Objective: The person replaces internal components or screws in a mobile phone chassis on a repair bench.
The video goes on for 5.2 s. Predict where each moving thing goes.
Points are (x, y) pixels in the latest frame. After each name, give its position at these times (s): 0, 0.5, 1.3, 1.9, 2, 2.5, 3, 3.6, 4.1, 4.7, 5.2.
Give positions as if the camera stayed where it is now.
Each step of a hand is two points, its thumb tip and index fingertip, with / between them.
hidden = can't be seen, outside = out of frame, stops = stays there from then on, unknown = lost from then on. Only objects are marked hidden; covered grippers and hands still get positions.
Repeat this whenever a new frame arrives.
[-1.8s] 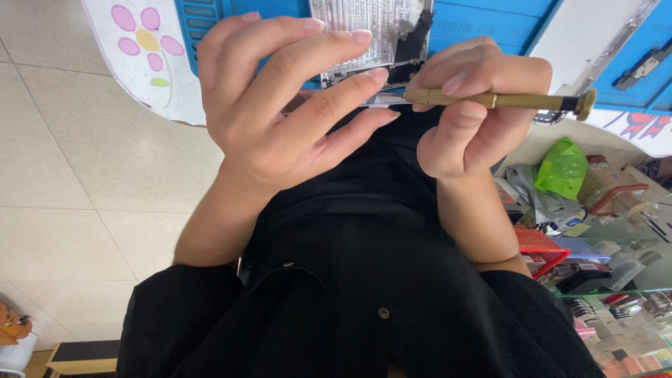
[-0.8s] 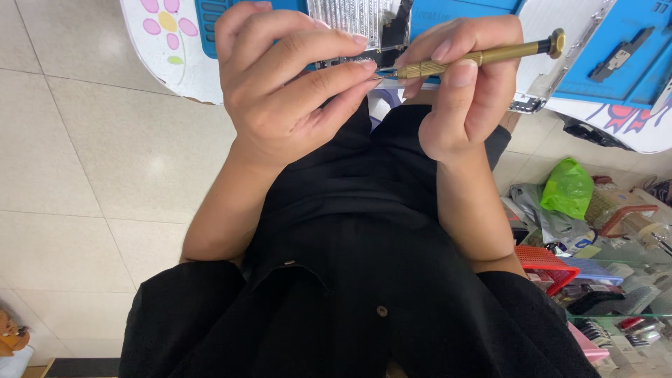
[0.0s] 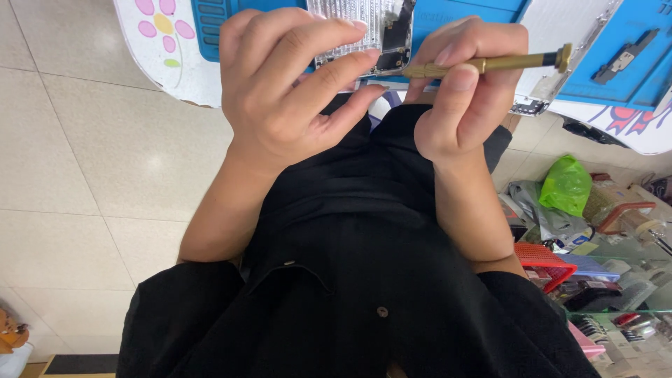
gold precision screwdriver: (478, 65) (462, 71) (453, 80) (439, 91) (428, 100) (428, 106) (417, 95) (412, 114) (415, 110) (401, 112) (407, 111)
silver phone chassis with black flex cable: (368, 15) (366, 4) (370, 9) (371, 12) (371, 15) (374, 41) (379, 60) (372, 39) (372, 33) stops
left hand: (369, 86)/(368, 55) (365, 75)/(365, 49) (369, 80)/(366, 48) (369, 80)/(363, 48) (368, 82)/(363, 50) (361, 91)/(367, 67) (366, 99)/(365, 80) (374, 95)/(368, 80) (372, 94)/(367, 76) stops
right hand: (463, 73)/(455, 47) (437, 72)/(436, 50) (425, 76)/(433, 56) (387, 81)/(410, 62) (374, 85)/(402, 66) (389, 99)/(452, 81) (434, 124)/(474, 114) (399, 129)/(429, 103) (409, 127)/(454, 127) (389, 126)/(445, 145) (388, 116)/(442, 135)

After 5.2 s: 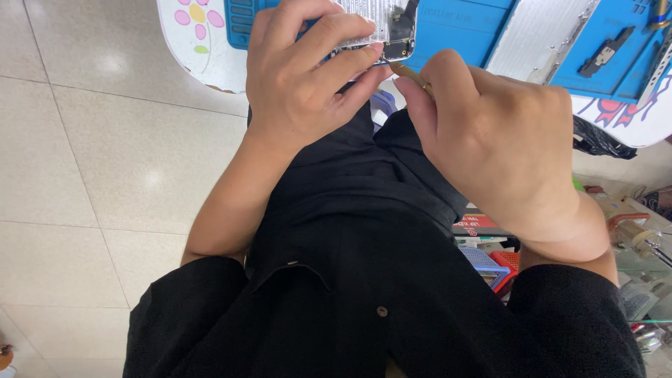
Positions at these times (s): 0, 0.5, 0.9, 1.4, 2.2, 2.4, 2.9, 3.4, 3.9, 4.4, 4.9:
gold precision screwdriver: (414, 77) (510, 73) (522, 52) (525, 48) (425, 65) (419, 61) (417, 64) (471, 49) (458, 42) stops
silver phone chassis with black flex cable: (378, 13) outside outside outside outside stops
left hand: (380, 71)/(373, 53) (381, 74)/(380, 54) (388, 70)/(387, 42) (383, 67)/(386, 44) (372, 68)/(353, 34) (360, 71)/(344, 34) (352, 63)/(342, 52) (369, 62)/(357, 60) (370, 55)/(367, 53) stops
right hand: (397, 84)/(445, 96) (513, 78)/(521, 73) (521, 72)/(535, 57) (518, 68)/(533, 48) (442, 62)/(442, 53) (438, 58)/(436, 49) (435, 60)/(433, 54) (500, 45)/(472, 38) (485, 40)/(459, 29) stops

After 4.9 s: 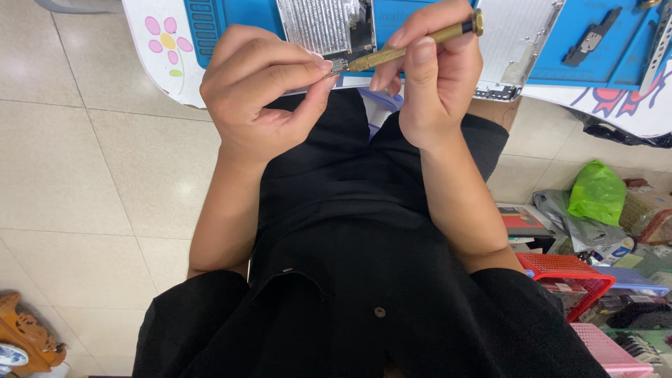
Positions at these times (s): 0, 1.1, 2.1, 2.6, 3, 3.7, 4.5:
gold precision screwdriver: (407, 48) (388, 75) (361, 113) (312, 101) (308, 102) (330, 106) (332, 108)
silver phone chassis with black flex cable: (327, 17) (331, 38) (322, 44) (310, 52) (307, 55) (304, 53) (308, 58)
left hand: (331, 71)/(323, 68) (328, 93)/(323, 40) (320, 85)/(322, 45) (318, 94)/(313, 55) (309, 90)/(309, 60) (312, 97)/(310, 60) (317, 97)/(309, 66)
right hand: (428, 47)/(410, 38) (385, 80)/(382, 64) (329, 113)/(336, 98) (309, 115)/(344, 108) (336, 123)/(337, 119) (315, 119)/(349, 104) (322, 123)/(358, 109)

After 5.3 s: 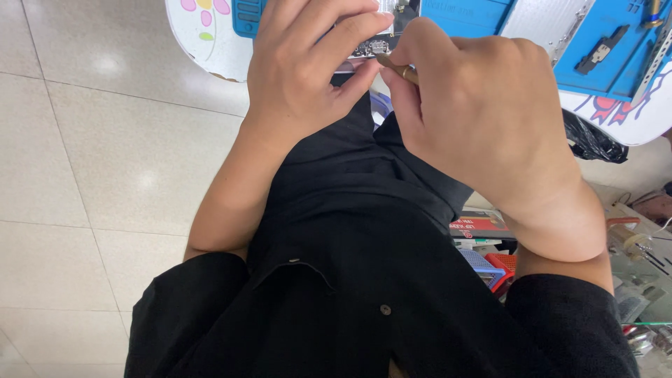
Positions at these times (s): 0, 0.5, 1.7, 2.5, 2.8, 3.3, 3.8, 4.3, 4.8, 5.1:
gold precision screwdriver: (404, 71) (507, 22) (567, 83) outside outside outside (512, 104) (442, 194) (454, 218) (443, 225)
silver phone chassis with black flex cable: (393, 8) (387, 5) outside outside outside stops
left hand: (361, 58)/(377, 22) (370, 62)/(381, 21) (379, 57)/(391, 20) (378, 58)/(387, 18) (380, 58)/(388, 15) (381, 60)/(388, 15) (389, 95)/(374, 78) (427, 233)/(434, 206) (427, 262)/(436, 262) (417, 278)/(418, 277)
right hand: (384, 74)/(410, 66) (496, 33)/(497, 22) (551, 53)/(550, 48) outside outside outside (464, 109)/(465, 104) (411, 208)/(407, 202) (416, 231)/(405, 229) (405, 241)/(400, 239)

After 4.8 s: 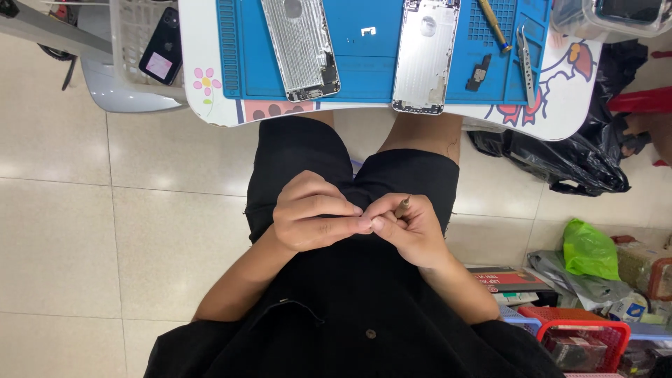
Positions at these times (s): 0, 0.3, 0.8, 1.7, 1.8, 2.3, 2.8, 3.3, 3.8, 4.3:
gold precision screwdriver: (401, 208) (394, 215) (392, 227) (370, 183) (373, 178) (365, 153) (365, 142) (369, 125) (366, 109) (363, 106)
tiny black phone part: hidden hidden (355, 231) (328, 178) (330, 172) (331, 153) (326, 146) (337, 127) (335, 110) (331, 104)
left hand: (368, 231)/(366, 222) (363, 245)/(356, 236) (352, 235)/(344, 226) (327, 178)/(317, 170) (328, 171)/(318, 163) (333, 151)/(320, 138) (326, 145)/(315, 130) (301, 106)/(280, 74) (306, 108)/(287, 68) (307, 112)/(288, 64)
right hand: (373, 223)/(366, 224) (365, 232)/(363, 232) (362, 223)/(362, 218) (335, 179)/(338, 171) (337, 173)/(341, 166) (342, 155)/(344, 153) (335, 149)/(337, 143) (345, 123)/(349, 118) (344, 108)/(346, 99) (341, 105)/(344, 96)

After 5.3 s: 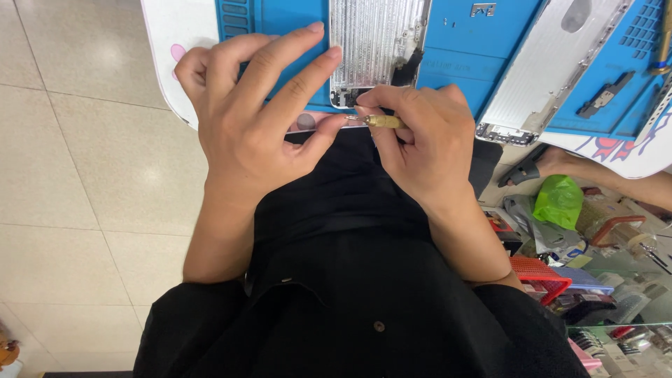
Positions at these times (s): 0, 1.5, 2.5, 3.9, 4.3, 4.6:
gold precision screwdriver: (386, 122) (413, 124) (468, 112) (505, 71) (502, 82) (496, 129)
silver phone chassis with black flex cable: (378, 31) (377, 29) (389, 34) (382, 9) (383, 18) (391, 27)
left hand: (345, 119)/(335, 58) (360, 104)/(358, 82) (368, 112)/(365, 71) (392, 112)/(404, 86) (392, 112)/(404, 87) (412, 141)/(393, 96)
right hand: (365, 110)/(369, 101) (374, 105)/(391, 90) (438, 115)/(491, 88) (495, 65)/(512, 55) (492, 77)/(508, 69) (486, 125)/(498, 119)

